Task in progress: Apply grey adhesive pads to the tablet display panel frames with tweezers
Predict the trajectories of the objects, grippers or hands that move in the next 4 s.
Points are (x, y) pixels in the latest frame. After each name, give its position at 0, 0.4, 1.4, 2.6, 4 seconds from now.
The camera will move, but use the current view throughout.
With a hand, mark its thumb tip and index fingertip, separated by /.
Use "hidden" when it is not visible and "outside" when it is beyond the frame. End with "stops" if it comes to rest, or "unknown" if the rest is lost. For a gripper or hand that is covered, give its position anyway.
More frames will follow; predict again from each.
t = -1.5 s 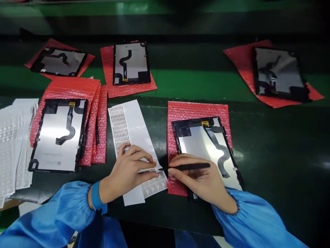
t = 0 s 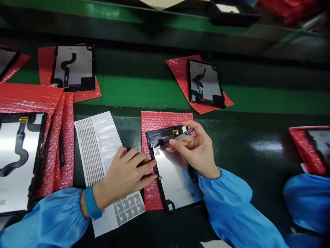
black tweezers: (178, 138) (179, 139) (179, 138) (124, 181) (180, 146)
white sheet of grey adhesive pads: (107, 172) (107, 172) (107, 172) (110, 167) (106, 163)
left hand: (156, 176)/(155, 164) (154, 170)/(156, 161) (153, 171)/(157, 160) (102, 196)/(101, 183) (160, 178)/(160, 164)
right hand: (170, 139)/(182, 124) (170, 141)/(184, 134) (170, 141)/(185, 135) (113, 192)/(115, 183) (169, 151)/(171, 147)

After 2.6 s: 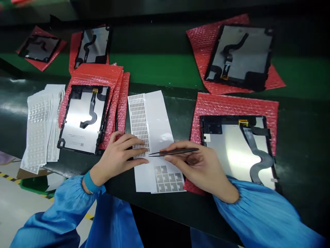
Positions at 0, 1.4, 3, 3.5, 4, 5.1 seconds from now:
black tweezers: (175, 152) (255, 133) hidden hidden hidden (199, 171)
tablet display panel: (238, 153) (238, 153) hidden (253, 49) (154, 50) (154, 50)
red bubble wrap sleeve: (232, 131) (232, 131) hidden (251, 69) (150, 65) (150, 65)
tablet display panel: (39, 47) (39, 47) (39, 47) (106, 93) (268, 203) (228, 163)
red bubble wrap sleeve: (41, 48) (41, 48) (41, 48) (107, 71) (239, 118) (216, 124)
left hand: (148, 161)/(147, 151) (213, 163)/(214, 149) unknown
right hand: (164, 157)/(165, 151) (235, 136)/(239, 133) unknown

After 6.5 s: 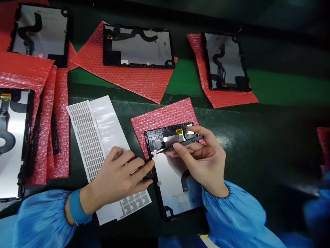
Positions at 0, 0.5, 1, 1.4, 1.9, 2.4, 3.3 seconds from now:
black tweezers: (181, 144) (181, 143) (179, 143) (188, 139) (119, 185) (113, 176) (181, 149)
white sheet of grey adhesive pads: (107, 158) (107, 158) (107, 158) (107, 158) (113, 160) (118, 157) (116, 125)
left hand: (151, 178)/(152, 163) (150, 176)/(152, 162) (149, 176)/(155, 156) (152, 181)/(156, 154) (97, 190)/(96, 174) (97, 186)/(97, 177) (147, 192)/(148, 173)
right hand: (174, 145)/(187, 129) (173, 144)/(186, 130) (172, 144)/(186, 131) (183, 138)/(196, 126) (111, 194)/(115, 182) (103, 183)/(109, 173) (171, 152)/(173, 147)

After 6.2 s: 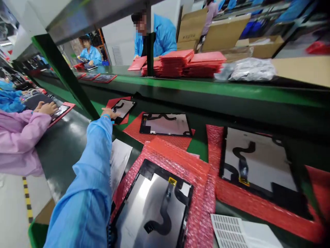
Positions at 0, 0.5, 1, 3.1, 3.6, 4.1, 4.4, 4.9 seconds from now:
tablet display panel: (260, 169) (260, 169) (260, 169) hidden hidden (149, 169) stops
red bubble wrap sleeve: (253, 180) (253, 180) (253, 180) hidden hidden (136, 171) stops
white sheet of grey adhesive pads: (245, 233) (245, 233) outside outside stops

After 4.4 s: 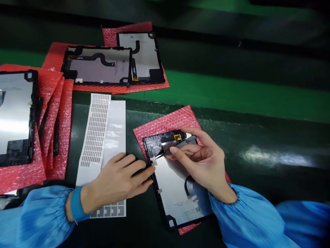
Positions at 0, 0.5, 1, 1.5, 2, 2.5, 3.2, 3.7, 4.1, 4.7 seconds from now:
black tweezers: (178, 146) (177, 148) (177, 148) (179, 147) (178, 147) (183, 143) (109, 164) (109, 163) (175, 156) (177, 156)
left hand: (153, 180)/(155, 168) (150, 180)/(154, 168) (150, 182)/(153, 172) (151, 184)/(153, 173) (154, 186)/(154, 165) (160, 196)/(156, 162) (93, 173)/(95, 165) (91, 174)/(93, 164) (148, 199)/(152, 184) (155, 197)/(158, 179)
right hand: (170, 147)/(180, 130) (170, 148)/(183, 134) (170, 149)/(183, 137) (170, 149)/(183, 135) (171, 149)/(182, 135) (176, 146)/(192, 133) (98, 171)/(104, 161) (97, 168)/(106, 160) (168, 161)/(171, 155) (168, 160)/(170, 159)

